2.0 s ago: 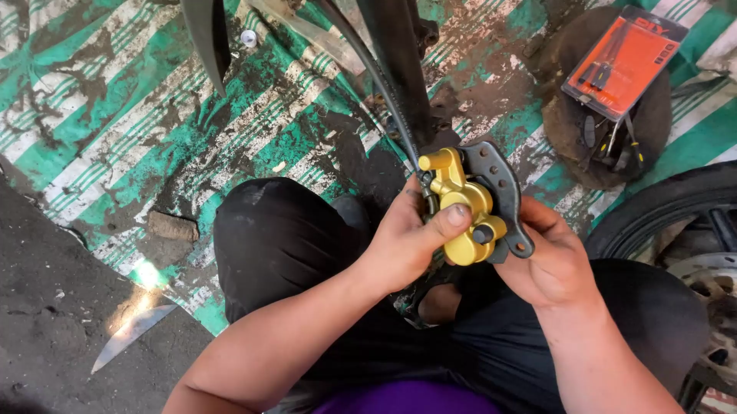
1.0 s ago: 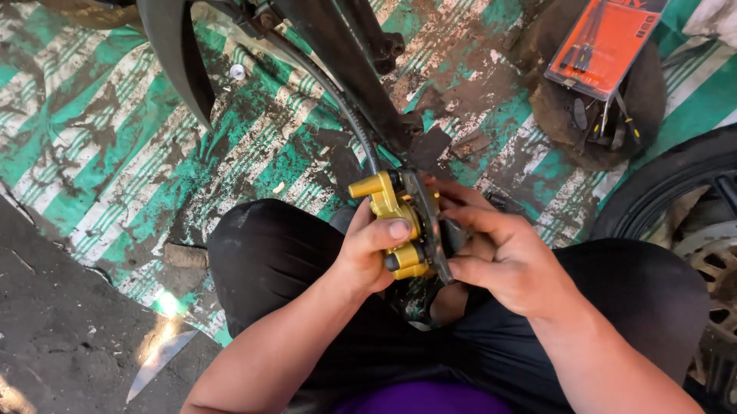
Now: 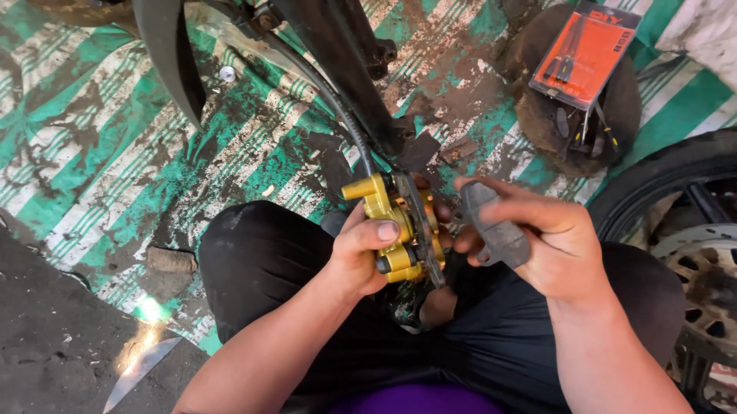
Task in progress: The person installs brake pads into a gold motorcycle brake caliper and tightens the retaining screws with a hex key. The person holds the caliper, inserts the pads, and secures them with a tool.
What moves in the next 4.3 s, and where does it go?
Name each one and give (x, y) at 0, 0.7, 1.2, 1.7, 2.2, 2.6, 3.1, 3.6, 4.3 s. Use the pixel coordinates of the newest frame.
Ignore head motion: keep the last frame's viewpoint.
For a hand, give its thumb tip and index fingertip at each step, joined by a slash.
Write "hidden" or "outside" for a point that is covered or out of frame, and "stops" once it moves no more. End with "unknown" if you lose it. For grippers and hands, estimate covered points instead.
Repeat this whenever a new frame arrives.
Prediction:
dark grey brake pad: (495, 225) (487, 213) (484, 206) hidden hidden hidden hidden hidden hidden
dark grey brake pad: (562, 122) (562, 122) (562, 122) (562, 122) (562, 122) (562, 122) (562, 122) (569, 110) (561, 180)
left hand: (389, 233)/(425, 183) (386, 234)/(424, 181) (385, 235)/(420, 178) (391, 227)/(417, 172) (384, 230)/(420, 177) (376, 216)/(404, 184) (388, 219)/(406, 200) (375, 210)/(419, 188) (385, 242)/(414, 191)
right hand: (489, 244)/(485, 218) (511, 233)/(502, 163) (517, 217)/(483, 172) (331, 388)/(311, 379) (525, 245)/(499, 233) (585, 140)/(593, 137) (558, 145)/(573, 143) (563, 137)/(572, 133) (546, 206)/(561, 172)

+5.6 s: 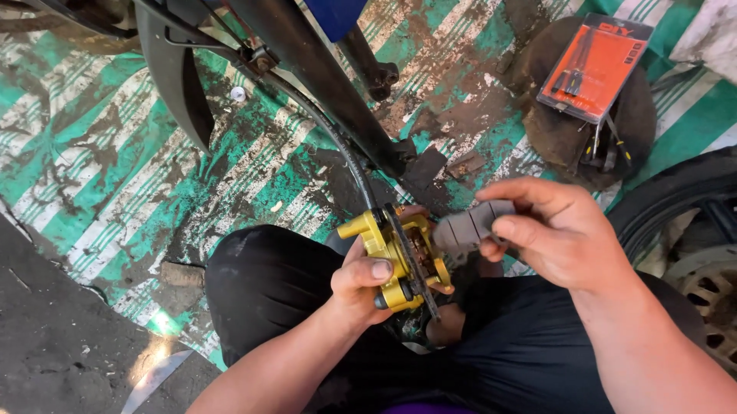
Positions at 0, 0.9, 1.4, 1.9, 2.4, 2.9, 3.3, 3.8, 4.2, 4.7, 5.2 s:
gold brake caliper: (402, 259) (399, 253) (399, 256) (399, 254) (399, 257) (399, 255) (403, 259) (395, 253) (384, 260) stops
dark grey brake pad: (473, 227) (583, 328) (626, 368) outside (685, 370) outside outside (701, 361) (474, 237) (461, 206) (481, 219)
left hand: (384, 272)/(421, 211) (380, 269)/(424, 207) (385, 267)/(423, 208) (384, 266)/(419, 205) (381, 265)/(423, 208) (382, 263)/(422, 209) (384, 267)/(425, 210) (379, 260)/(415, 203) (359, 264)/(416, 213) (373, 278)/(411, 218) (378, 275)/(412, 216)
right hand: (502, 227)/(486, 198) (684, 295)/(669, 248) outside/(620, 373) outside (652, 383)/(669, 379) outside outside/(704, 384) (670, 353)/(635, 311) (530, 246)/(523, 240) (501, 231)/(522, 172) (512, 250)/(527, 231)

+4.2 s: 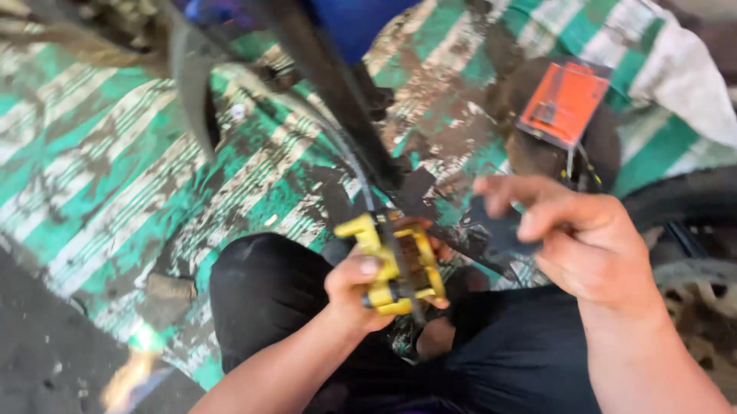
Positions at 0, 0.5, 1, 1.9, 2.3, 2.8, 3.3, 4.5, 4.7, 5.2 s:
gold brake caliper: (397, 265) (398, 271) (400, 268) (396, 266) (391, 271) (393, 278) (384, 274) (353, 294) stops
dark grey brake pad: (502, 228) (490, 216) (499, 235) (432, 270) (410, 270) (403, 285) (393, 282) (349, 305) stops
left hand: (374, 268)/(426, 221) (387, 281)/(419, 226) (391, 279)/(420, 225) (383, 284)/(421, 220) (367, 289)/(421, 226) (362, 292)/(418, 230) (356, 275)/(398, 227) (345, 325)/(318, 229) stops
right hand: (536, 247)/(532, 240) (505, 236)/(524, 183) (518, 253)/(533, 233) (442, 290)/(452, 273) (423, 309)/(423, 298) (431, 323)/(439, 236) (416, 328)/(406, 235) (375, 365)/(370, 255) (379, 356)/(370, 253) (376, 357)/(378, 250)

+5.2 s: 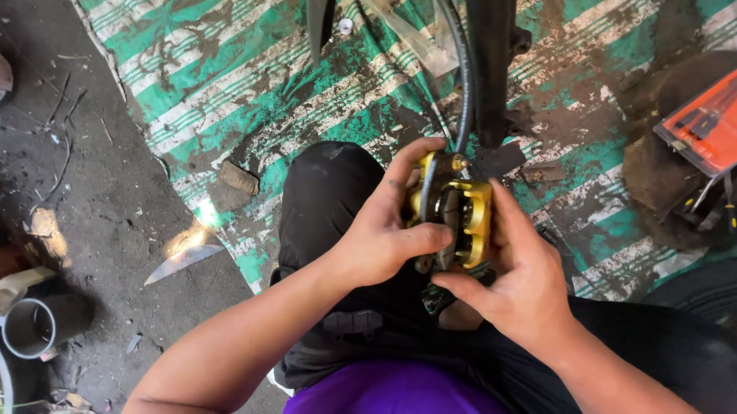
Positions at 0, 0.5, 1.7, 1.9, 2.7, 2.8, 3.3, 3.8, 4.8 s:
gold brake caliper: (451, 216) (453, 217) (451, 217) (452, 217) (451, 213) (450, 213) (445, 211) (433, 207) (431, 213)
dark grey brake pad: (448, 224) (448, 223) (447, 231) (448, 229) (452, 225) (452, 225) (447, 222) (437, 216) (431, 221)
left hand: (441, 239)/(442, 143) (440, 243)/(445, 148) (433, 245)/(446, 149) (433, 247)/(446, 148) (440, 242)/(447, 146) (439, 243)/(446, 146) (437, 243)/(442, 147) (430, 238)/(429, 144) (421, 246)/(431, 156)
right hand: (443, 288)/(488, 188) (441, 279)/(501, 196) (434, 277)/(458, 206) (458, 295)/(504, 171) (453, 272)/(460, 185) (452, 269)/(461, 184) (450, 268)/(453, 187) (443, 255)/(446, 191) (426, 250)/(441, 193)

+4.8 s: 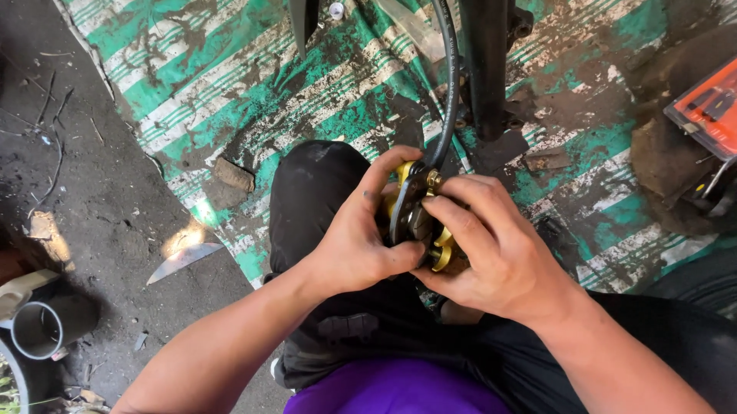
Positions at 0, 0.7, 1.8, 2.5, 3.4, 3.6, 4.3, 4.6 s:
dark grey brake pad: (419, 227) (419, 225) (411, 229) (412, 231) (407, 230) (407, 229) (410, 227) (401, 232)
left hand: (411, 252)/(418, 158) (411, 251)/(418, 160) (398, 252)/(419, 155) (398, 256)/(421, 157) (402, 253)/(416, 154) (403, 252)/(415, 151) (404, 250)/(417, 149) (395, 255)/(411, 157)
right hand: (416, 256)/(427, 199) (427, 276)/(439, 192) (486, 261)/(486, 195) (437, 293)/(457, 200) (426, 282)/(452, 193) (426, 282)/(451, 189) (433, 298)/(456, 188) (498, 263)/(503, 180)

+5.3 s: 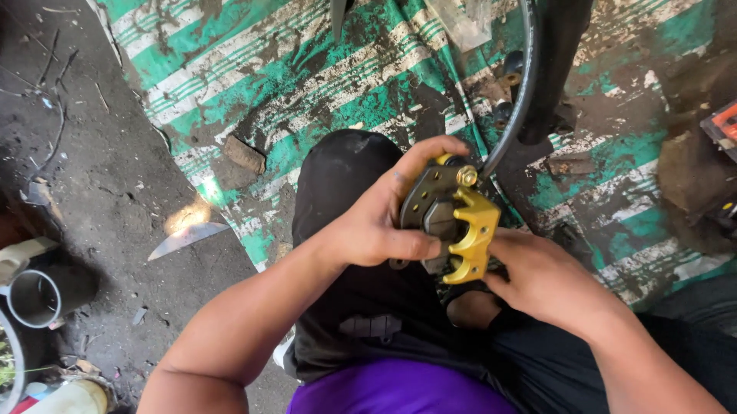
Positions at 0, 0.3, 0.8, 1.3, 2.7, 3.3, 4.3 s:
gold brake caliper: (451, 222) (462, 216) (469, 212) (473, 208) (470, 194) (539, 206) (545, 201)
dark grey brake pad: (371, 328) (371, 328) (371, 328) (371, 328) (482, 301) (596, 267) (595, 255)
dark grey brake pad: (440, 229) (452, 225) (465, 218) (470, 215) (470, 201) (543, 212) (556, 212)
left hand: (431, 252)/(461, 153) (444, 245)/(468, 148) (453, 238)/(469, 150) (457, 239)/(477, 150) (459, 225)/(467, 139) (545, 237)/(515, 149) (565, 243)/(530, 148)
right hand: (490, 280)/(475, 252) (483, 283)/(476, 256) (461, 306)/(450, 277) (468, 337)/(472, 321) (489, 319)/(488, 314) (573, 287)/(588, 293) (569, 278)/(590, 282)

